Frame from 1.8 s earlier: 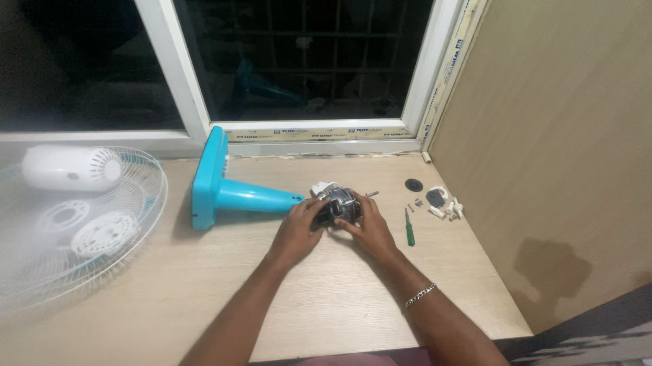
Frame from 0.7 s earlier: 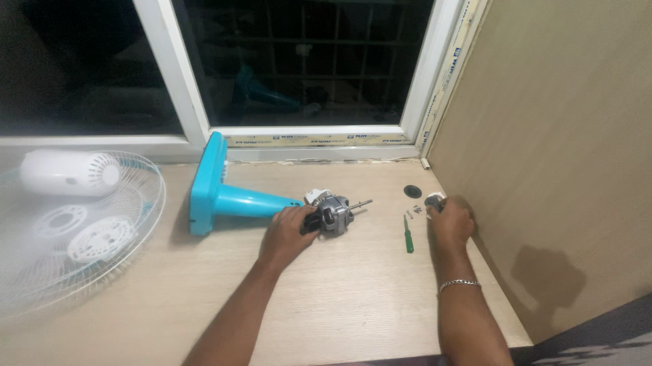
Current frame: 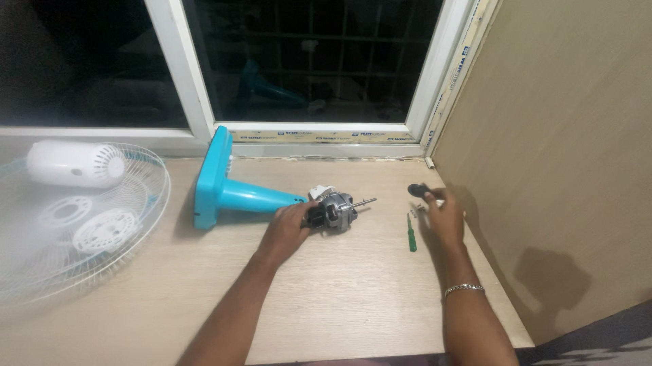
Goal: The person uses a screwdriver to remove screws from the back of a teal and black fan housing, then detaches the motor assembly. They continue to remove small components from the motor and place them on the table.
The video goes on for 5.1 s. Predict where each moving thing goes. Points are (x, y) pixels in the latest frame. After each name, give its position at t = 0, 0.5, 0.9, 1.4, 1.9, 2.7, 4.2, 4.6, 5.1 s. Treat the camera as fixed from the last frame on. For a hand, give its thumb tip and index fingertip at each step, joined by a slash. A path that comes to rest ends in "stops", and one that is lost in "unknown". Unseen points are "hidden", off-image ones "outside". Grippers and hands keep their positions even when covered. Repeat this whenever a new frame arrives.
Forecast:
teal fan base with stand: (233, 190) (233, 190) (233, 190) (233, 190) (233, 190) (223, 192) (218, 194) stops
small black cover plate: (431, 192) (379, 217) stops
left hand: (305, 229)/(314, 202) (309, 232)/(319, 209) (344, 250)/(339, 216) (339, 245)/(343, 236) (314, 237)/(313, 206) (332, 247)/(324, 212) (318, 210)/(314, 209) (319, 210)/(314, 209) (323, 226)/(325, 213)
right hand: (424, 201)/(427, 198) (387, 210)/(392, 203) (349, 223)/(327, 234) (371, 219)/(315, 232) (376, 211)/(386, 203) (374, 225)/(379, 219) (420, 209)/(418, 209) (416, 208)/(416, 212) (420, 203)/(422, 192)

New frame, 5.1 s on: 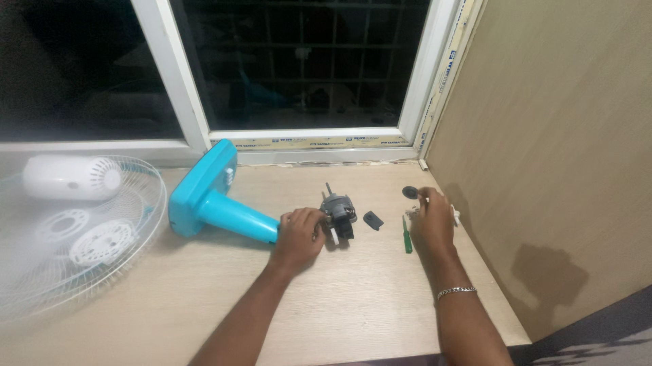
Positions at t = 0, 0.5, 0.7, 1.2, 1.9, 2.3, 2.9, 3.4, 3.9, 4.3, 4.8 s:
grey and black fan motor assembly: (339, 216) (340, 214) (340, 213) (340, 213) (338, 210) (337, 211) (326, 203) stops
left hand: (321, 230)/(323, 217) (326, 239)/(331, 211) (332, 245)/(335, 207) (337, 250)/(334, 206) (338, 231)/(339, 222) (333, 231)/(332, 222) (321, 222)/(319, 216) (321, 218)/(319, 212) stops
right hand: (417, 205)/(418, 194) (369, 227)/(368, 211) (342, 241)/(346, 225) (341, 237)/(341, 223) (345, 227)/(348, 218) (334, 248)/(343, 211) (319, 229)/(323, 210) (326, 227)/(328, 209) stops

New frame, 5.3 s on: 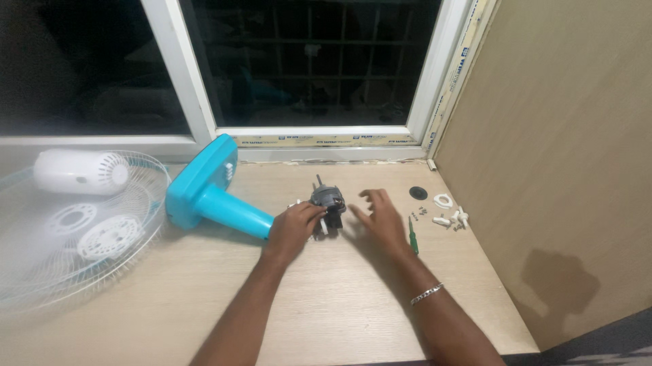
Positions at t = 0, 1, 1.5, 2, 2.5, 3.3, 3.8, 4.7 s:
green screwdriver: (413, 238) (393, 202) (349, 209) (349, 198) (342, 211) (337, 208) stops
left hand: (322, 216)/(322, 210) (323, 236)/(318, 195) (326, 231)/(318, 203) (321, 232)/(320, 208) (319, 227)/(317, 205) (322, 225)/(318, 206) (323, 227)/(318, 205) (317, 226)/(316, 207)
right hand: (347, 225)/(355, 201) (388, 205)/(388, 204) (341, 214)/(346, 206) (341, 201)/(346, 193) (334, 212)/(336, 205) (331, 210)/(332, 201) (341, 211)/(339, 193) (331, 219)/(324, 212)

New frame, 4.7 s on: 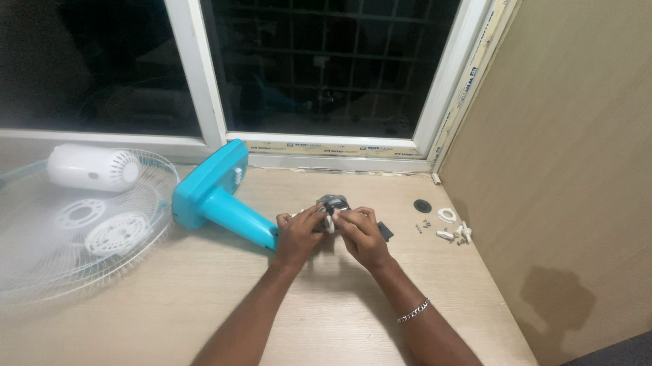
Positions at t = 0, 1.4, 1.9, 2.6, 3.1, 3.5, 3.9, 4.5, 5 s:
right hand: (338, 226)/(332, 219) (337, 229)/(335, 219) (343, 224)/(341, 213) (346, 222)/(346, 208) (341, 224)/(339, 211) (337, 224)/(342, 213) (340, 220)/(343, 212) (340, 219)/(342, 209) (340, 218)/(340, 204)

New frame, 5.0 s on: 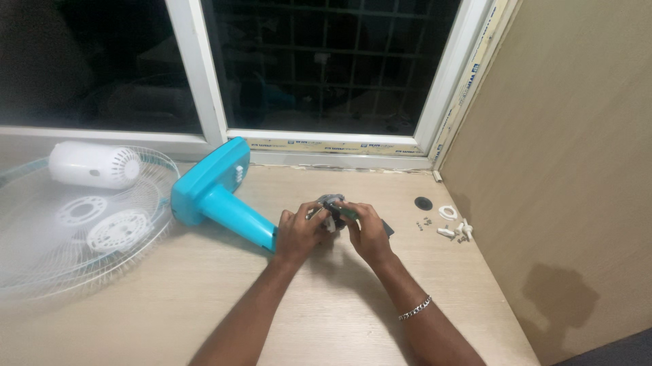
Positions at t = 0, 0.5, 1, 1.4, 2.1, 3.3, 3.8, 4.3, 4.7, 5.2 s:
right hand: (342, 217)/(342, 202) (343, 218)/(335, 207) (343, 217)/(337, 203) (338, 218)/(338, 208) (343, 221)/(340, 206) (342, 221)/(343, 204) (338, 222)/(332, 215) (338, 222)/(338, 209) stops

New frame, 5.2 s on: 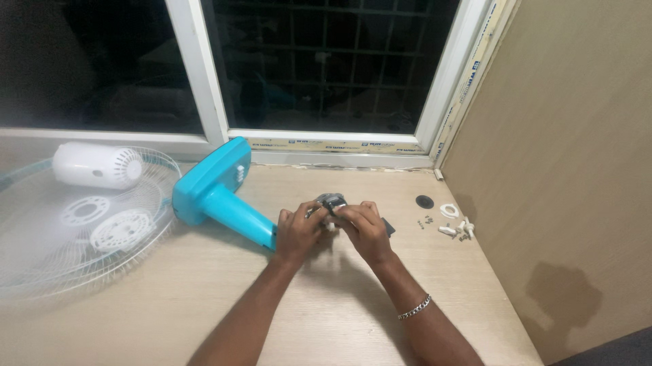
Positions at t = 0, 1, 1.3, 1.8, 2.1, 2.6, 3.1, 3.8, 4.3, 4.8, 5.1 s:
grey and black fan motor assembly: (331, 206) (331, 206) (334, 206) (340, 216) (341, 216) (344, 215) (344, 212) (342, 214) (341, 211) (340, 208) (345, 211)
green screwdriver: (341, 213) (341, 215) (366, 208) (403, 199) (399, 214) (407, 222) stops
left hand: (331, 228)/(327, 209) (327, 227)/(324, 208) (335, 231)/(331, 215) (335, 240)/(339, 223) (336, 240)/(340, 223) (341, 243)/(346, 229) (334, 229)/(327, 212) (320, 244)/(318, 214) (304, 217)/(299, 206) (310, 226)/(312, 208) (331, 234)/(326, 212)
right hand: (335, 221)/(338, 212) (336, 220)/(337, 217) (333, 223)/(336, 217) (394, 197)/(402, 196) (400, 217)/(401, 221) (352, 230)/(358, 201) (352, 227)/(352, 206) (338, 239)/(351, 204) (330, 244)/(333, 216) (331, 242)/(340, 224) (343, 236)/(358, 209)

